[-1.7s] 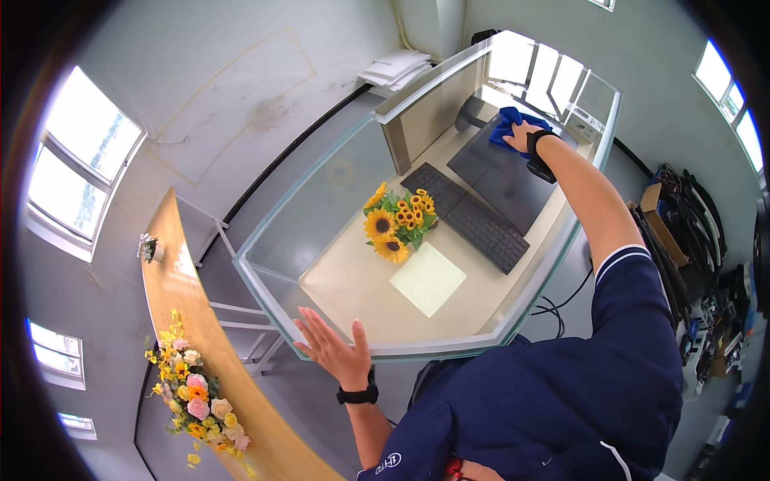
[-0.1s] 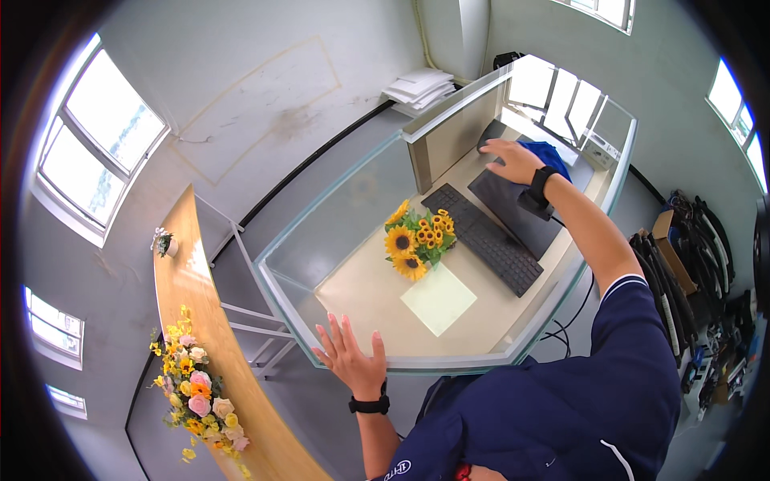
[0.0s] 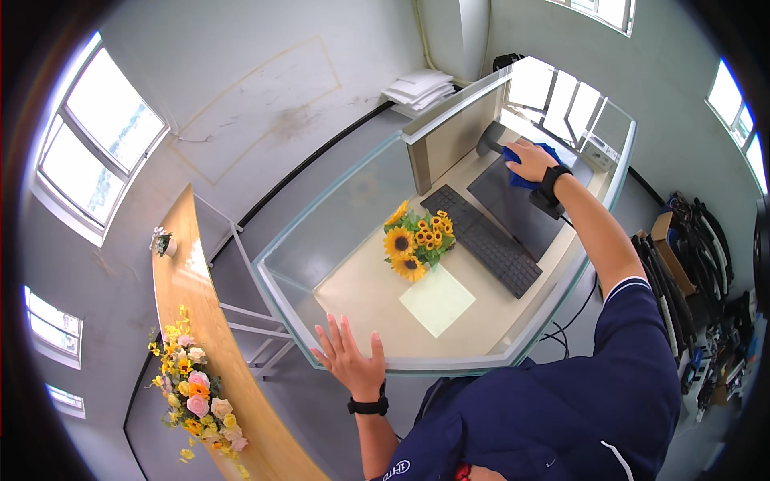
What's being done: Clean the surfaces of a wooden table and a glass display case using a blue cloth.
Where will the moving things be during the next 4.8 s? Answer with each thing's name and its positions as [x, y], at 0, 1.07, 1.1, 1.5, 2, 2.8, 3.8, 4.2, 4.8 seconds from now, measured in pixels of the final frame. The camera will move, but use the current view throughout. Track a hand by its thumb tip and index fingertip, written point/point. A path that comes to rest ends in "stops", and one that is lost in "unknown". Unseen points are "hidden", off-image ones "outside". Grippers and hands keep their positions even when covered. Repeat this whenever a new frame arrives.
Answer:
blue cleaning cloth: [533, 162] [375, 293] [381, 287] [560, 166] [589, 171] [465, 293] [596, 188] [552, 232] [463, 314]
left hand: [373, 335]/[344, 319] [362, 337]/[316, 327] [362, 337]/[317, 326] [360, 337]/[319, 323] [360, 337]/[323, 321] unknown
right hand: [510, 164]/[508, 145] [401, 332]/[375, 325] [404, 326]/[377, 317] [546, 183]/[548, 167] [574, 183]/[575, 168] [493, 338]/[462, 329] [592, 208]/[585, 191] [555, 265]/[541, 246] [471, 358]/[448, 346]

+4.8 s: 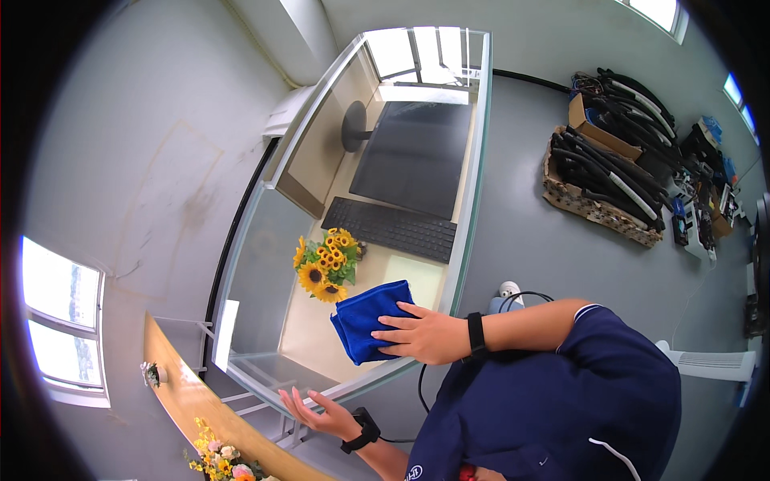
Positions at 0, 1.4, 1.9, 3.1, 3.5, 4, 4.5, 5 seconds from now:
blue cleaning cloth: [373, 321] [460, 77] [411, 87] [385, 55] [315, 232] [327, 91] [430, 41] [432, 105]
left hand: [310, 394]/[295, 389] [401, 343]/[378, 353] [407, 342]/[384, 358] [417, 289]/[390, 306] [416, 292]/[394, 313] [411, 313]/[394, 333] [398, 339]/[379, 360] [390, 314]/[372, 344]
right hand: [413, 351]/[385, 351] [470, 100]/[456, 88] [427, 112]/[407, 102] [391, 75]/[382, 74] [351, 240]/[330, 254] [327, 106]/[320, 100] [429, 49]/[424, 43] [472, 118]/[446, 116]

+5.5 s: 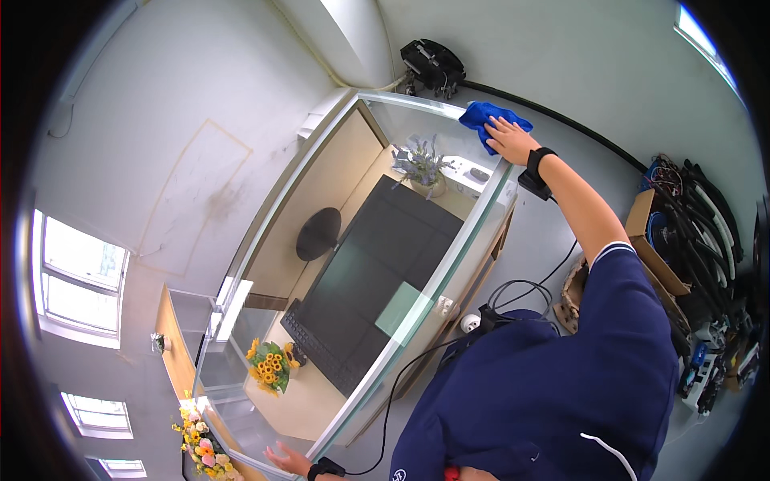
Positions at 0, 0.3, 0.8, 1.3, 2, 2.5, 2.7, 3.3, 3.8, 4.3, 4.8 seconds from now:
blue cleaning cloth: [491, 123] [486, 130] [398, 269] [480, 155] [487, 160] [486, 159] [474, 155] [393, 129] [341, 130] [344, 112] [384, 130]
left hand: [277, 446]/[268, 450] [279, 435]/[267, 439] [271, 440]/[262, 442] [352, 426]/[330, 430] [436, 222]/[417, 223] [441, 243]/[422, 238] [447, 246]/[422, 245] [484, 240]/[474, 260] [527, 201]/[529, 226] [520, 199]/[528, 230] [524, 201]/[531, 232]
right hand: [488, 141]/[486, 126] [473, 155]/[469, 137] [413, 304]/[394, 290] [488, 180]/[477, 164] [513, 189]/[493, 177] [521, 164]/[502, 166] [506, 153]/[489, 157] [411, 123]/[396, 130] [353, 124]/[338, 129] [360, 108]/[345, 105] [398, 135]/[387, 132]

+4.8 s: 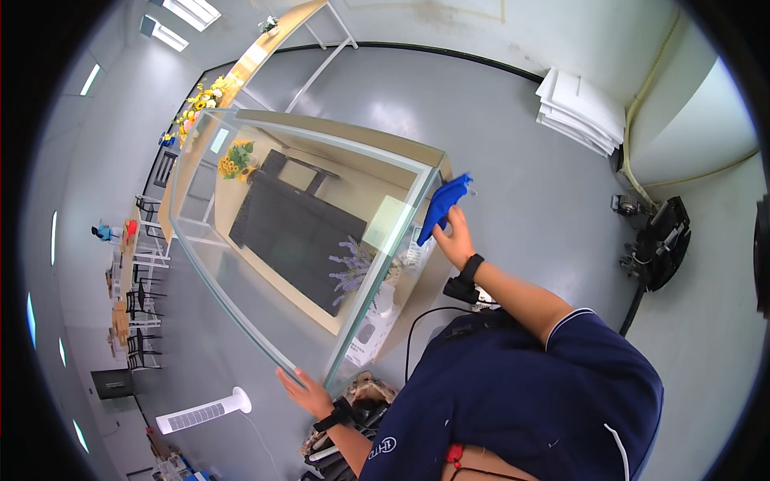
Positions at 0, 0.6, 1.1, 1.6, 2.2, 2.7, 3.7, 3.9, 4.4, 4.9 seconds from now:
blue cleaning cloth: [443, 204] [437, 204] [442, 247] [413, 254] [429, 272] [396, 273] [390, 298] [403, 307] [352, 343] [388, 335]
left hand: [296, 371]/[279, 370] [296, 372]/[280, 370] [297, 374]/[282, 371] [296, 375]/[280, 374] [300, 378]/[274, 379] [305, 368]/[276, 364] [301, 368]/[279, 356] [309, 380]/[287, 366] [312, 386]/[289, 369] [316, 386]/[291, 367]
right hand: [434, 227]/[440, 209] [433, 208]/[441, 191] [437, 240]/[444, 234] [409, 268]/[416, 252] [424, 274]/[433, 264] [393, 274]/[403, 257] [390, 301]/[395, 289] [402, 304]/[408, 296] [351, 346]/[357, 334] [385, 329]/[392, 323]

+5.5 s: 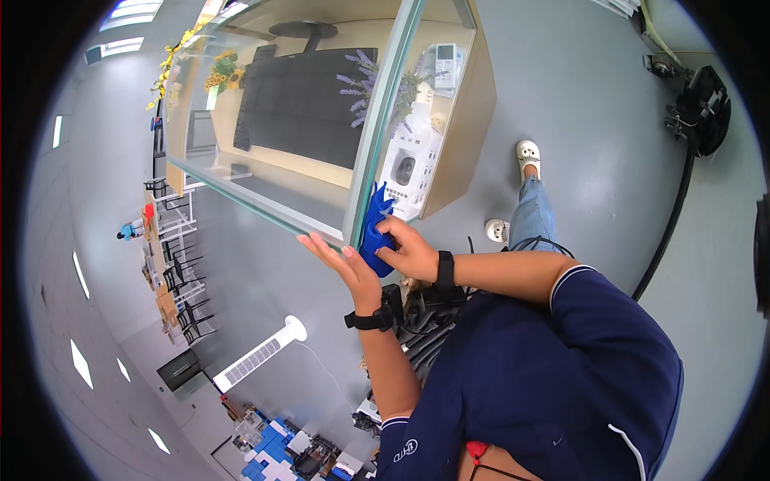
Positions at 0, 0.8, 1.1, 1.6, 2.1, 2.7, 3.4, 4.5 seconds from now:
blue cleaning cloth: [378, 231] [462, 202] [463, 208] [405, 241] [400, 259] [406, 268] [376, 280] [375, 212]
left hand: [343, 250]/[311, 235] [349, 240]/[311, 231] [353, 235]/[312, 227] [386, 306]/[390, 252] [380, 282]/[375, 264] [404, 304]/[373, 277] [410, 272]/[408, 254] [353, 197]/[333, 197]
right hand: [377, 251]/[376, 236] [463, 203]/[453, 187] [483, 210]/[459, 191] [427, 181]/[379, 208] [416, 238]/[389, 225] [409, 215]/[409, 229] [384, 295]/[378, 288] [365, 89]/[332, 90]

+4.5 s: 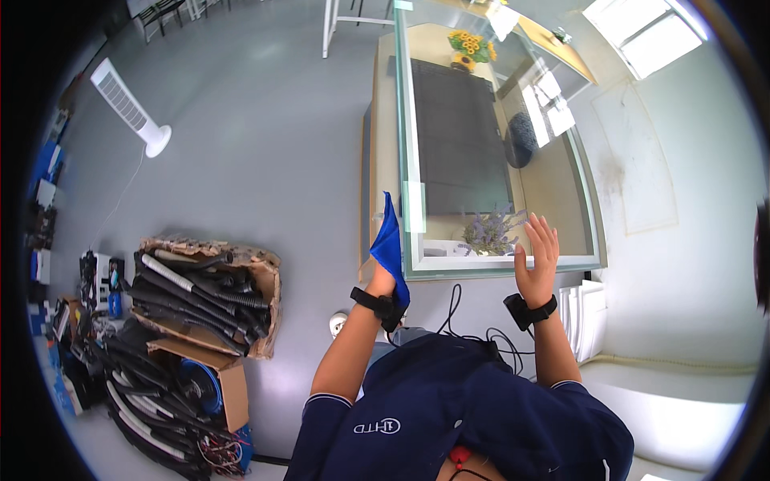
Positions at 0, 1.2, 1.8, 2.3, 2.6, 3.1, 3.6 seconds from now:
blue cleaning cloth: [390, 249] [392, 255] [396, 177] [419, 226] [408, 135] [393, 210] [407, 113]
left hand: [403, 226]/[391, 201] [401, 253]/[398, 234] [407, 183]/[402, 161] [430, 250]/[437, 225] [419, 147]/[419, 127] [407, 215]/[403, 198] [412, 118]/[414, 107]
right hand: [521, 247]/[524, 225] [529, 254]/[529, 231] [531, 261]/[533, 239] [531, 265]/[533, 242] stops

